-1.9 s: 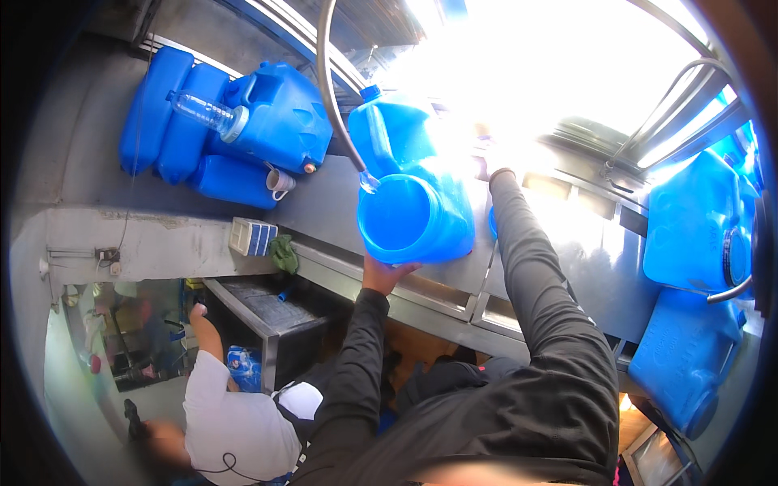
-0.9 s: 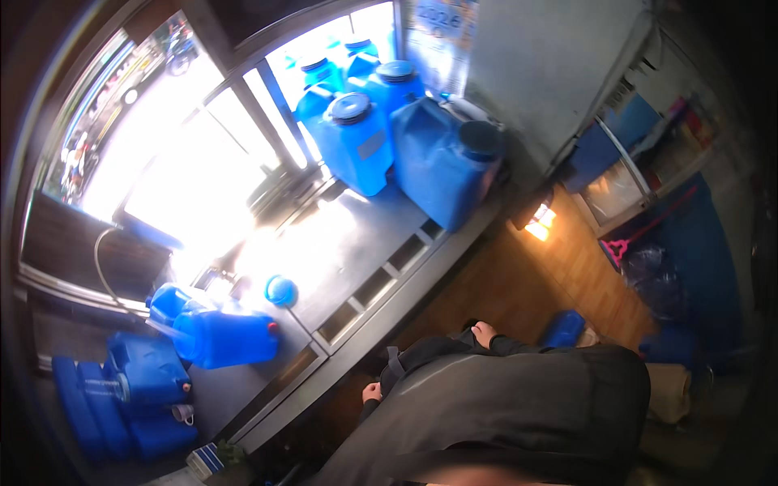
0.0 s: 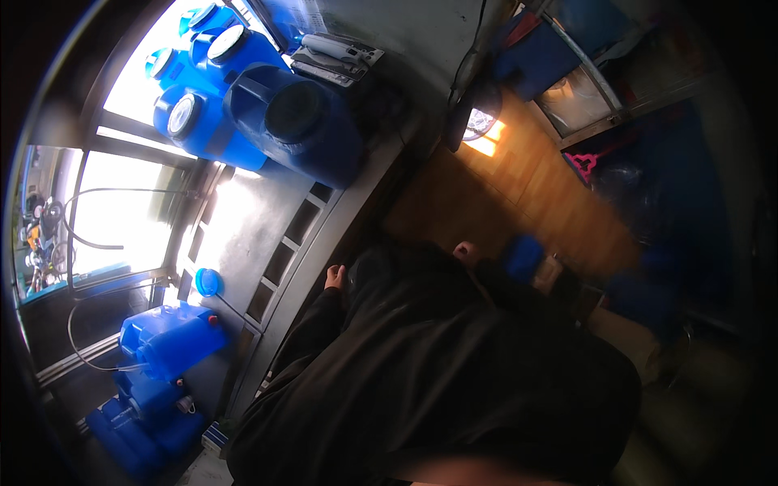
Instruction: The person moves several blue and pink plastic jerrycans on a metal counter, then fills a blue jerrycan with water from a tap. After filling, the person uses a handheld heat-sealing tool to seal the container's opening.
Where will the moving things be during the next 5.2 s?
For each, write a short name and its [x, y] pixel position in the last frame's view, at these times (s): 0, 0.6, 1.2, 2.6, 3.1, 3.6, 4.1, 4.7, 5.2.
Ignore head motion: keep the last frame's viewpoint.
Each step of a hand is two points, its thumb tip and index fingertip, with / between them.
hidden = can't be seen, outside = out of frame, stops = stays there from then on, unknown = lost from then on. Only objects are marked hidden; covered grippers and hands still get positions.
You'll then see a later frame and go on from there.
small purple shrink seal: hidden hidden hidden [332, 63] [232, 80] stops
left hand: [344, 263]/[339, 264] [346, 264]/[345, 264] [388, 248]/[385, 247] [323, 69]/[315, 65] [228, 78]/[226, 78] [232, 84]/[231, 78] [229, 150]/[221, 144] [308, 191]/[302, 183] [391, 120]/[383, 110]
right hand: [450, 250]/[453, 251] [361, 96]/[361, 98] [369, 108]/[368, 103] [369, 55]/[366, 58] [375, 108]/[373, 104] [390, 121]/[386, 113] [388, 132]/[387, 126] [397, 116]/[391, 115] [391, 110]/[383, 105]

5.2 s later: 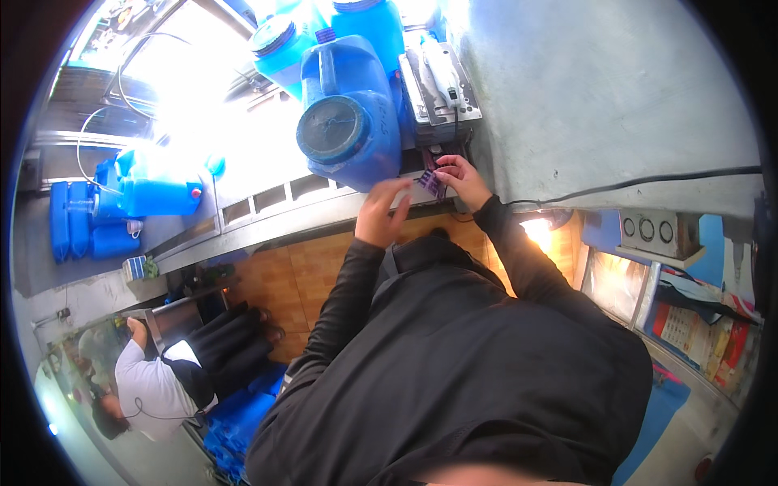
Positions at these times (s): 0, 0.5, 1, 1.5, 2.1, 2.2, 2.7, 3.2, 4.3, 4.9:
white handheld heat gun: [440, 69] [440, 69] [440, 69] [440, 69] [442, 66] [439, 65] [426, 53] [374, 37] [377, 32] [369, 31]
large purple shrink seal band: [430, 183] [396, 198] [330, 153] [337, 133] [334, 132] stops
left hand: [411, 197]/[412, 183] [389, 181]/[382, 176] [297, 159]/[294, 143] [318, 109]/[322, 100] [368, 149]/[367, 94] [366, 155]/[367, 102] [313, 34]/[312, 20] [329, 40]/[335, 25] stops
right hand: [439, 174]/[438, 162] [418, 189]/[416, 163] [381, 152]/[385, 123] [373, 113]/[384, 109] [440, 87]/[465, 70] [437, 91]/[460, 68] [457, 55]/[430, 50] [413, 26]/[388, 33] [417, 19]/[391, 34] [410, 19]/[383, 34]

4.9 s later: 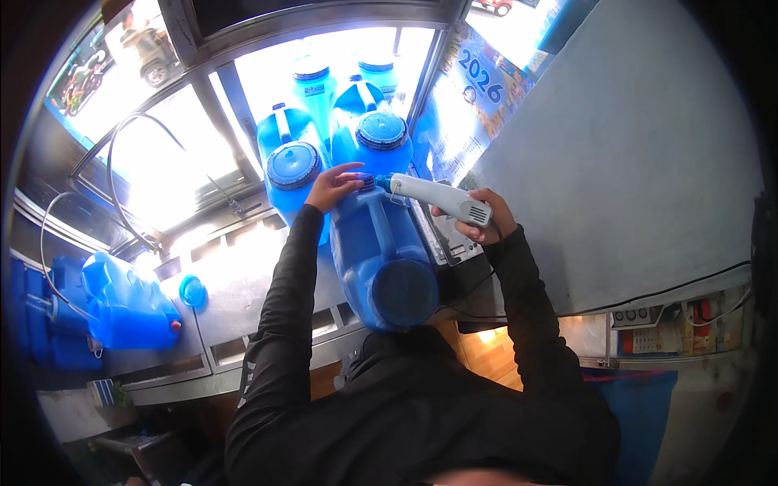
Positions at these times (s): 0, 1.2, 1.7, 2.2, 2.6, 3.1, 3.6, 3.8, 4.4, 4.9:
white handheld heat gun: [438, 197] [443, 196] [440, 198] [438, 178] [438, 170] [437, 168] [438, 170] [439, 169] [440, 176] [443, 178]
left hand: [360, 184]/[362, 165] [342, 165]/[354, 170] [341, 165]/[354, 173] [352, 165]/[360, 171] [350, 165]/[359, 167] [346, 170]/[351, 172] [350, 171]/[353, 172] [352, 168]/[358, 166] [351, 175]/[346, 174] [362, 165]/[366, 169]
right hand: [475, 190]/[439, 195] [477, 188]/[443, 200] [476, 189]/[441, 199] [469, 163]/[437, 178] [469, 153]/[438, 173] [467, 149]/[440, 172] [468, 152]/[440, 174] [468, 151]/[442, 172] [469, 159]/[440, 177] [473, 165]/[442, 180]

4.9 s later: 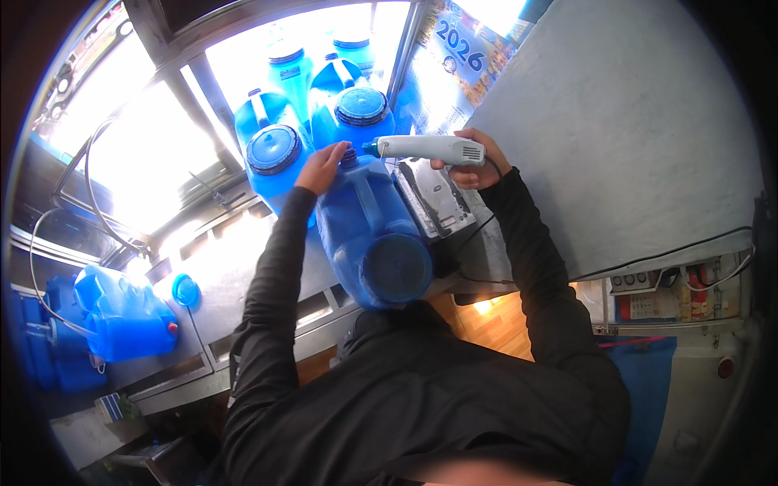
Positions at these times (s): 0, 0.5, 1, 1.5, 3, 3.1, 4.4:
white handheld heat gun: [428, 148] [428, 162] [431, 163] [454, 174] [493, 283] [493, 284] [495, 300]
left hand: [344, 142]/[348, 146] [354, 154]/[342, 156] [360, 148]/[335, 150] [318, 156]/[314, 149] [423, 279]/[366, 224] [422, 279]/[366, 224] [399, 294]/[348, 253]
right hand: [458, 134]/[427, 150] [459, 150]/[429, 165] [463, 151]/[432, 165] [488, 165]/[456, 179] [526, 313]/[493, 267] [527, 313]/[491, 268] [525, 312]/[483, 284]

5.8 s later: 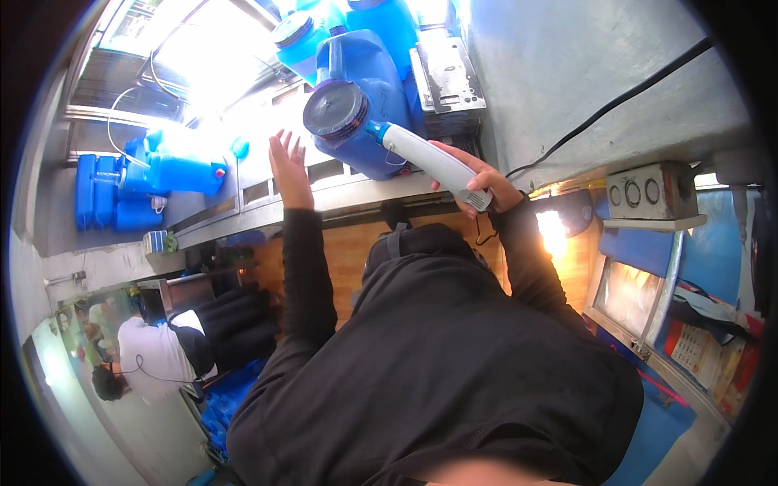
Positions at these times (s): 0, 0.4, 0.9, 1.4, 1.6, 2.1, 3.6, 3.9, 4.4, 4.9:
white handheld heat gun: [429, 160] [426, 162] [415, 172] [418, 173] [409, 177] [378, 174] [383, 81] [380, 71] [387, 71] [367, 56]
left hand: [267, 141]/[279, 127] [280, 132]/[296, 117] [274, 113]/[293, 104] [275, 118]/[293, 113] [283, 110]/[299, 99] [280, 115]/[298, 106] [334, 147]/[319, 97] [333, 147]/[319, 98] unknown
right hand: [474, 187]/[431, 145] [468, 191]/[427, 148] [459, 199]/[420, 155] [456, 205]/[423, 155] [448, 215]/[418, 160] [391, 215]/[400, 154] [391, 60]/[398, 73] [387, 46]/[395, 63] [397, 38]/[397, 64] [373, 23]/[380, 58]

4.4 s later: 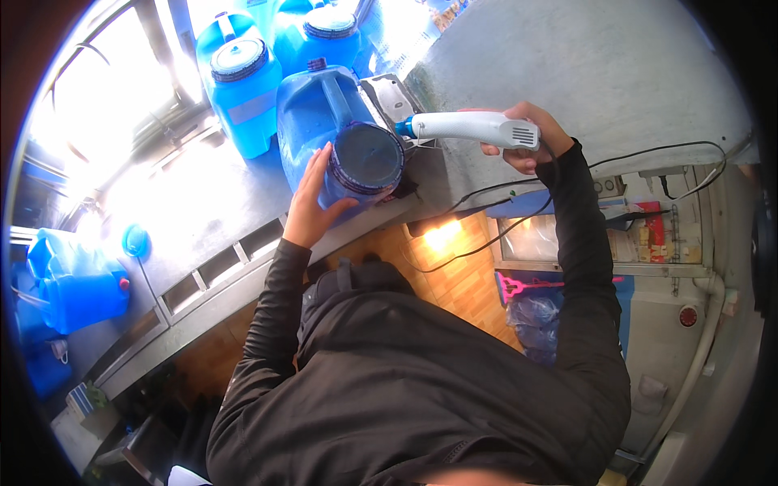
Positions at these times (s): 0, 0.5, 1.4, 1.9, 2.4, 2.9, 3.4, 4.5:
white handheld heat gun: [469, 128] [451, 111] [434, 113] [429, 138] [459, 165] [488, 170] [475, 175] [459, 162]
right hand: [509, 111]/[464, 120] [488, 90]/[451, 112] [474, 90]/[426, 107] [463, 111]/[413, 123] [492, 150]/[435, 149] [525, 158]/[471, 155] [511, 170]/[464, 164] [487, 161]/[449, 154]

